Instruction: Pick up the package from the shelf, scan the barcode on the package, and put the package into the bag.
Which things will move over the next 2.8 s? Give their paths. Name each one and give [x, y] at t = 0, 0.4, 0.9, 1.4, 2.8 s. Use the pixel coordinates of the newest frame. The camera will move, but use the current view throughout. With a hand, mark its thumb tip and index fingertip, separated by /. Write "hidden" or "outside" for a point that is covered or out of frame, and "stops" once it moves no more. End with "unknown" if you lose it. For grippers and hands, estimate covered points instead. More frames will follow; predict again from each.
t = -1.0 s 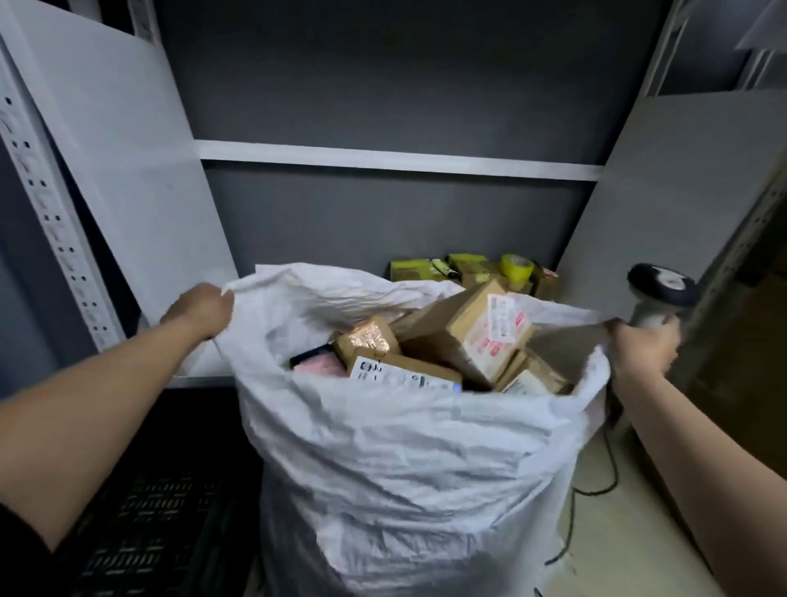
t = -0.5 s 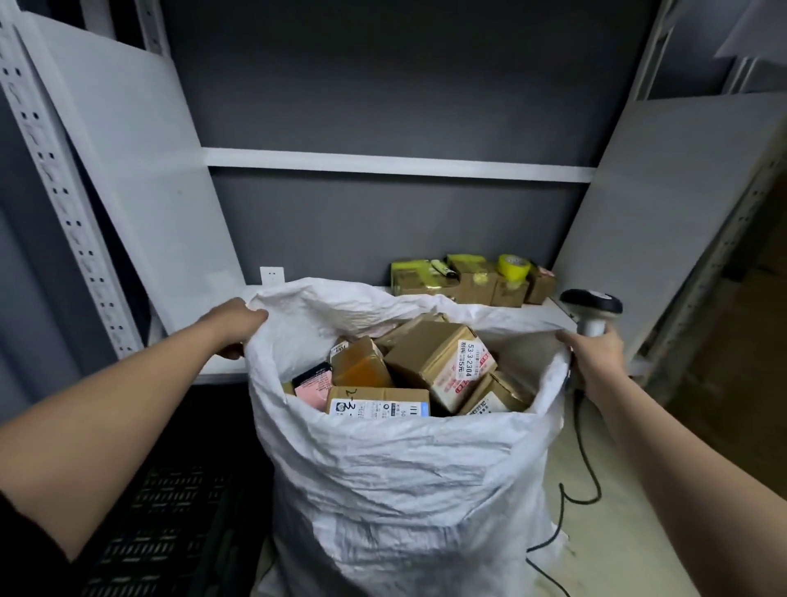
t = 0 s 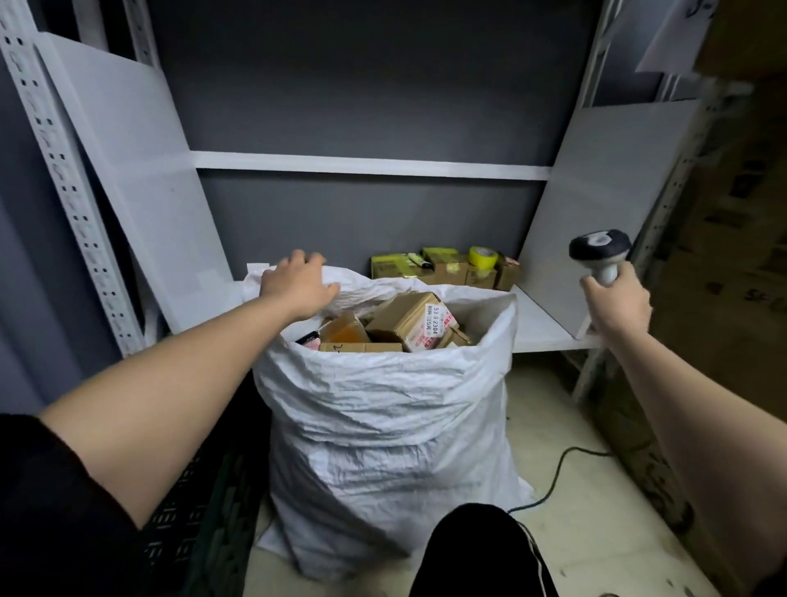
handheld barcode scanner: [603, 260] [597, 248] [562, 237] [580, 235] [514, 310]
left hand: [337, 279]/[319, 258] [410, 258]/[401, 242] [415, 248]/[409, 233] [456, 252]/[442, 239] [503, 293]/[499, 285]
right hand: [588, 276]/[600, 274] [585, 264]/[601, 259] [556, 248]/[568, 246] [573, 249]/[587, 247] [518, 319]/[519, 321]

